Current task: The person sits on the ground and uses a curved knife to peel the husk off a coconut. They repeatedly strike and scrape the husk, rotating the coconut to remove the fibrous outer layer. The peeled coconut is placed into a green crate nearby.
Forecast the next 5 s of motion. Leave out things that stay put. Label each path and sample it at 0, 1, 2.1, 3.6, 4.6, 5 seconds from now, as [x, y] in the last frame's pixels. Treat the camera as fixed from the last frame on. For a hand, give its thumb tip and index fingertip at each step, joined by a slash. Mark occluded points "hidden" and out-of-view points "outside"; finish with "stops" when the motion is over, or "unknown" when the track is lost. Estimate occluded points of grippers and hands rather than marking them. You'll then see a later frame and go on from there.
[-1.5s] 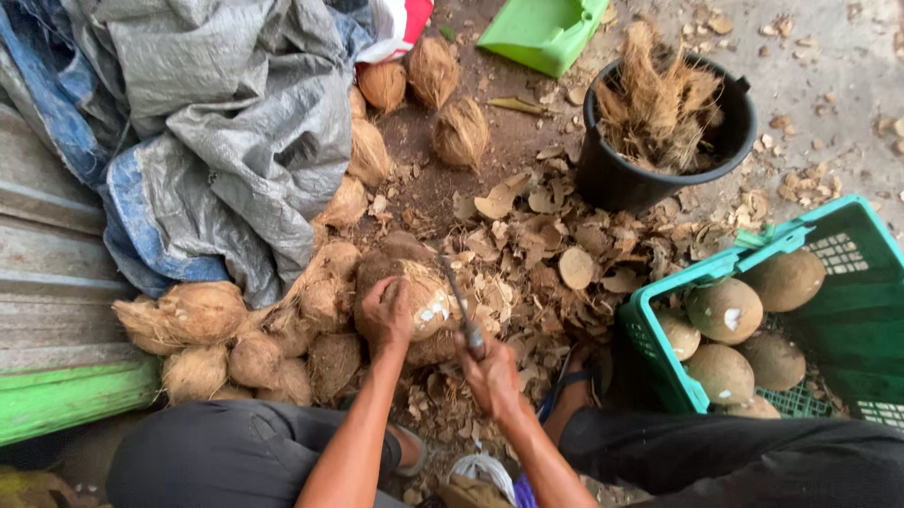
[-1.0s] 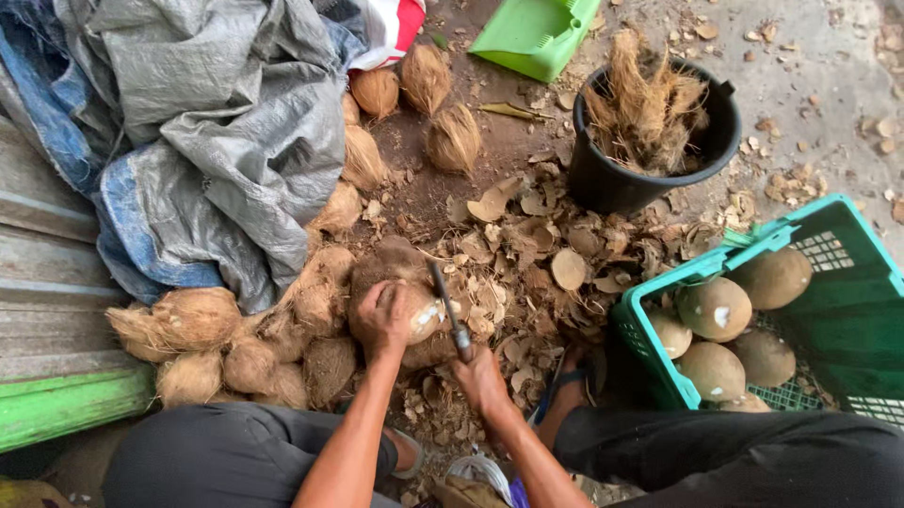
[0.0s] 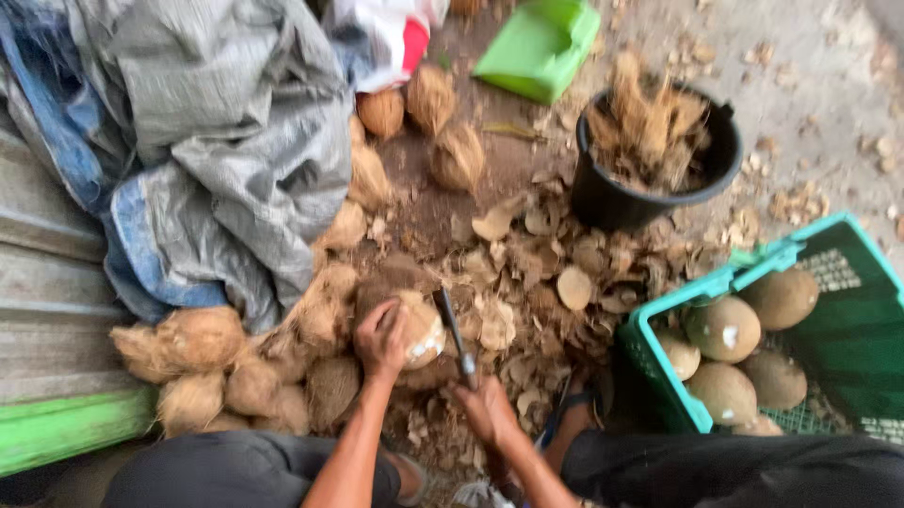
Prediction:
curved knife: [458, 343] [449, 336] [467, 328] [458, 329] [478, 311] [464, 322]
left hand: [404, 303]/[399, 294] [407, 300]/[397, 305] [415, 301]/[402, 296] [412, 304]/[399, 297] [400, 292]/[394, 318] [402, 294]/[401, 304]
right hand: [448, 377]/[451, 376] [464, 373]/[472, 383] [470, 376]/[489, 388] [460, 376]/[458, 384] [463, 365]/[475, 387] [456, 367]/[467, 386]

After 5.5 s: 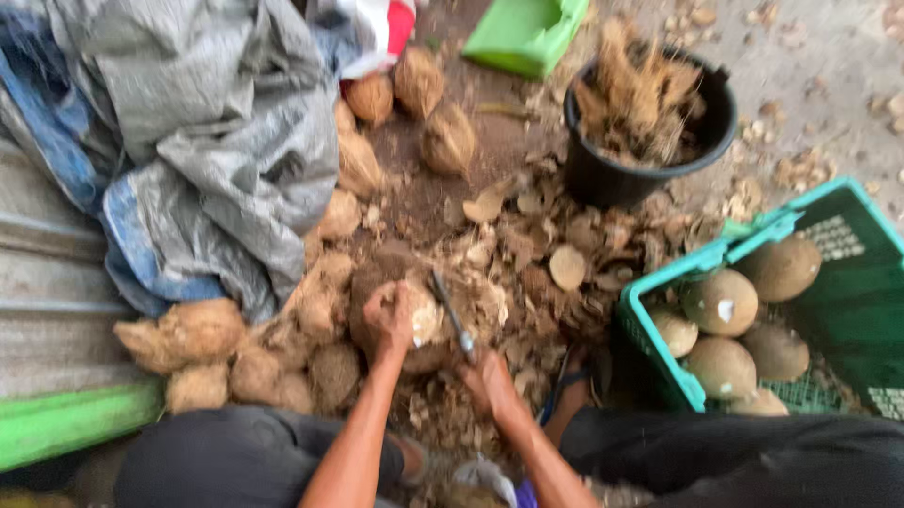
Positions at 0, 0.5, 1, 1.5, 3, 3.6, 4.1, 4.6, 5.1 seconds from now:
partly husked coconut: [410, 312] [417, 305] [418, 299] [418, 307] [406, 307] [388, 306] [405, 299] [409, 297] [415, 300]
curved knife: [453, 317] [471, 294] [482, 287] [451, 315] [451, 321] [466, 306] [513, 266] [483, 279] [451, 310]
left hand: [402, 281]/[401, 287] [413, 288]/[403, 273] [403, 274]/[403, 281] [404, 268]/[407, 270] [390, 270]/[385, 282] [407, 299]/[369, 281] [389, 265]/[393, 290] [397, 267]/[393, 292] [401, 272]/[407, 286]
right hand: [449, 361]/[452, 361] [466, 340]/[477, 340] [470, 343]/[477, 359] [452, 349]/[466, 369] [444, 358]/[459, 374] [490, 339]/[492, 335] [501, 320]/[502, 330] [464, 327]/[473, 350] [444, 349]/[451, 366]

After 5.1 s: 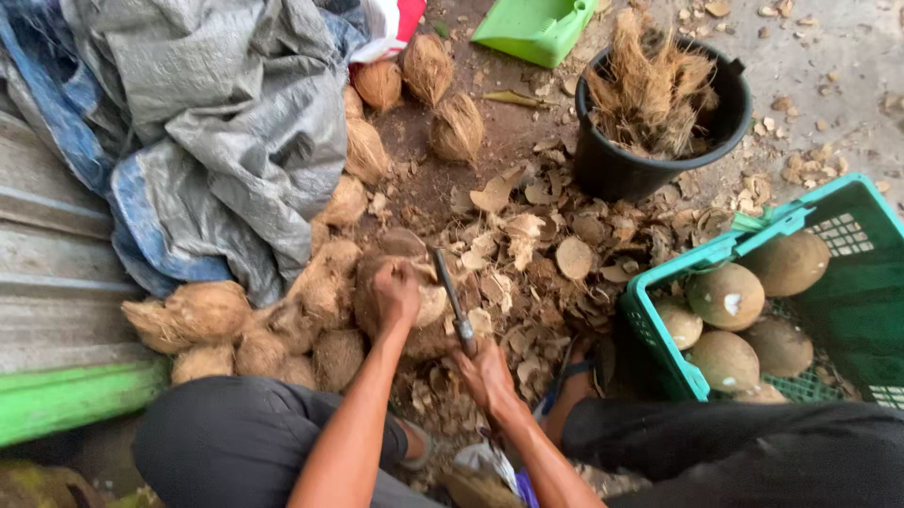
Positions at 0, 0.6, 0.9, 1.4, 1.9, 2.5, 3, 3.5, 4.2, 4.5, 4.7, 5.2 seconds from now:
partly husked coconut: [418, 294] [416, 296] [415, 299] [394, 301] [408, 295] [416, 296] [421, 293] [424, 295] [411, 300] stops
curved knife: [455, 303] [462, 291] [450, 305] [446, 309] [452, 301] [487, 276] [463, 304] [454, 296] [459, 297] [464, 291] [447, 306] [472, 282]
left hand: [405, 265]/[411, 279] [403, 262]/[401, 278] [404, 270]/[403, 289] [386, 278]/[389, 282] [402, 264]/[403, 286] [400, 266]/[401, 290] [402, 267]/[412, 287] [404, 265]/[404, 277] [397, 264]/[394, 292] [400, 268]/[400, 294] [401, 269]/[404, 282] [397, 276]/[396, 292]
right hand: [447, 343]/[453, 360] [455, 335]/[460, 344] [454, 347]/[464, 368] [447, 354]/[474, 365] [457, 341]/[471, 360] [474, 323]/[488, 353] [462, 340]/[463, 356] [458, 335]/[471, 356] [452, 340]/[467, 362] [460, 337]/[468, 354] [459, 348]/[466, 365] [463, 338]/[473, 353]

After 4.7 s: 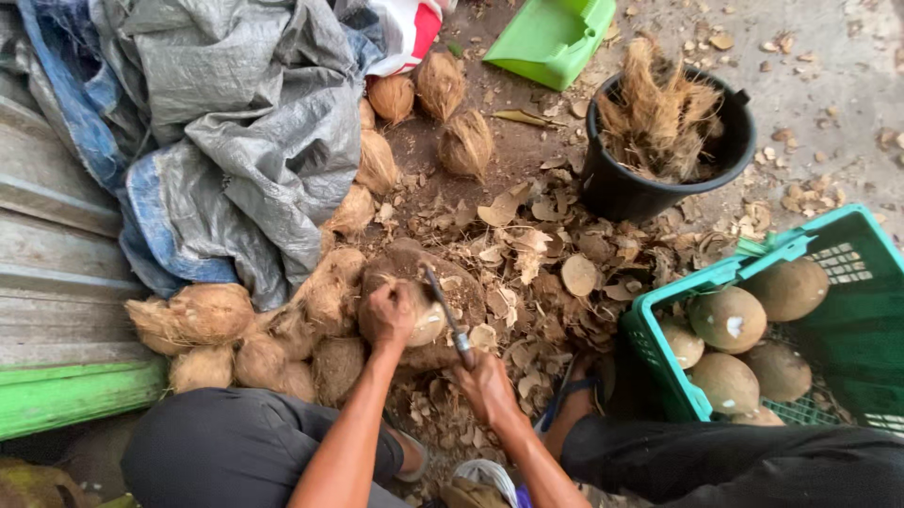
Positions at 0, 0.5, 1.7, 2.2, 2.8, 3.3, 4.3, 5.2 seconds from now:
curved knife: [449, 317] [476, 294] [460, 321] [463, 299] [457, 320] [457, 322] [442, 315] [444, 309]
left hand: [405, 278]/[407, 291] [400, 285]/[398, 301] [407, 290]/[395, 304] [416, 288]/[403, 294] [411, 297]/[395, 282] [420, 282]/[391, 262] [403, 288]/[400, 295] [409, 288]/[397, 289]
right hand: [459, 359]/[466, 377] [464, 350]/[473, 366] [476, 373]/[489, 382] [462, 351]/[467, 367] [463, 370]/[472, 381] [464, 369]/[477, 378] [446, 356]/[460, 374] [452, 350]/[463, 369]

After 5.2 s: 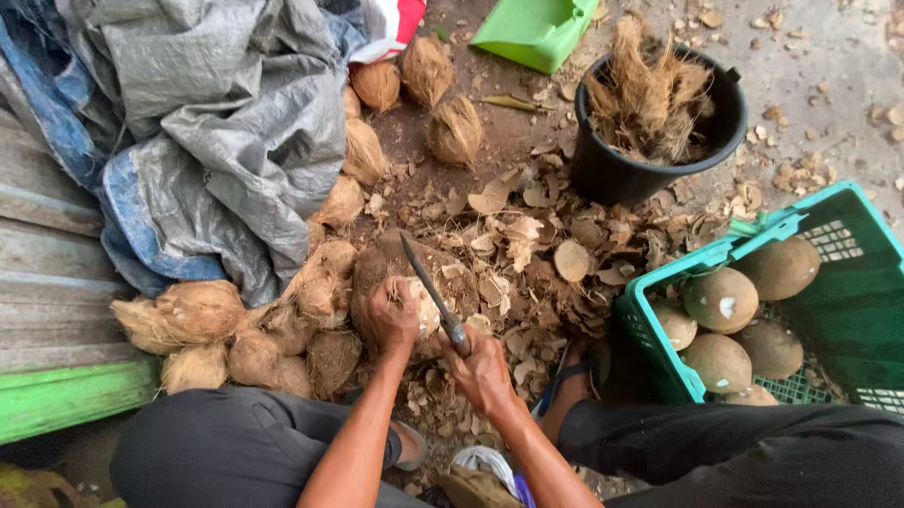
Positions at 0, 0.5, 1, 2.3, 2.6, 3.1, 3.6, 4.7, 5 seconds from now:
curved knife: [438, 299] [454, 300] [451, 307] [456, 314] [453, 300] [455, 307] [449, 310] [458, 316] [463, 297]
left hand: [402, 280]/[390, 281] [399, 282]/[392, 284] [397, 278]/[387, 283] [400, 286]/[396, 286] [394, 288]/[388, 284] [423, 289]/[396, 268] [404, 269]/[381, 283] [400, 268]/[385, 274] [406, 275]/[398, 288]
right hand: [447, 340]/[459, 359] [455, 342]/[467, 357] [456, 356]/[458, 366] [449, 348]/[450, 366] [450, 353]/[459, 362] [452, 352]/[471, 365] [450, 348]/[465, 365] [456, 359]/[468, 365] [463, 346]/[470, 363]

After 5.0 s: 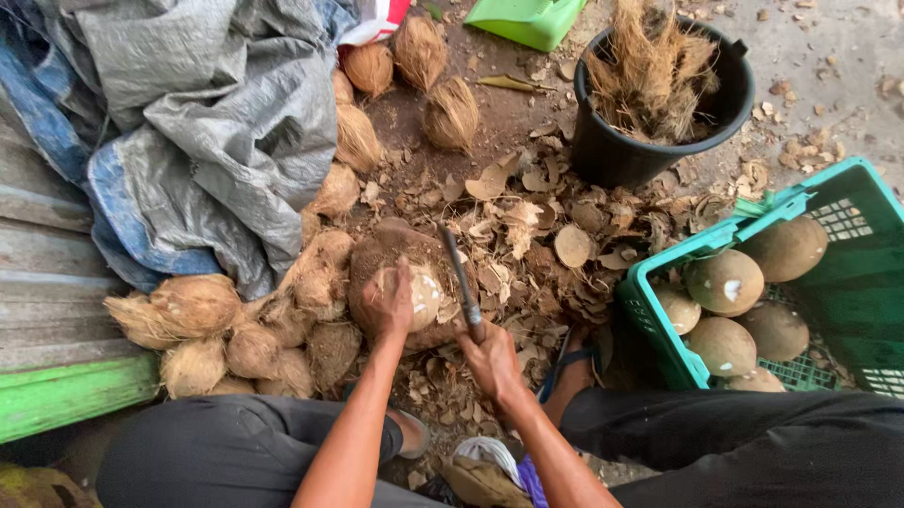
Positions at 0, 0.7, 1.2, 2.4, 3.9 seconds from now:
curved knife: [463, 285] [473, 275] [483, 276] [466, 293] [456, 307]
left hand: [404, 264]/[397, 277] [386, 265]/[389, 282] [398, 269]/[393, 275] stops
right hand: [464, 334]/[471, 351] [463, 331]/[470, 343] [456, 331]/[469, 354] [448, 329]/[459, 357] [447, 348]/[459, 366]

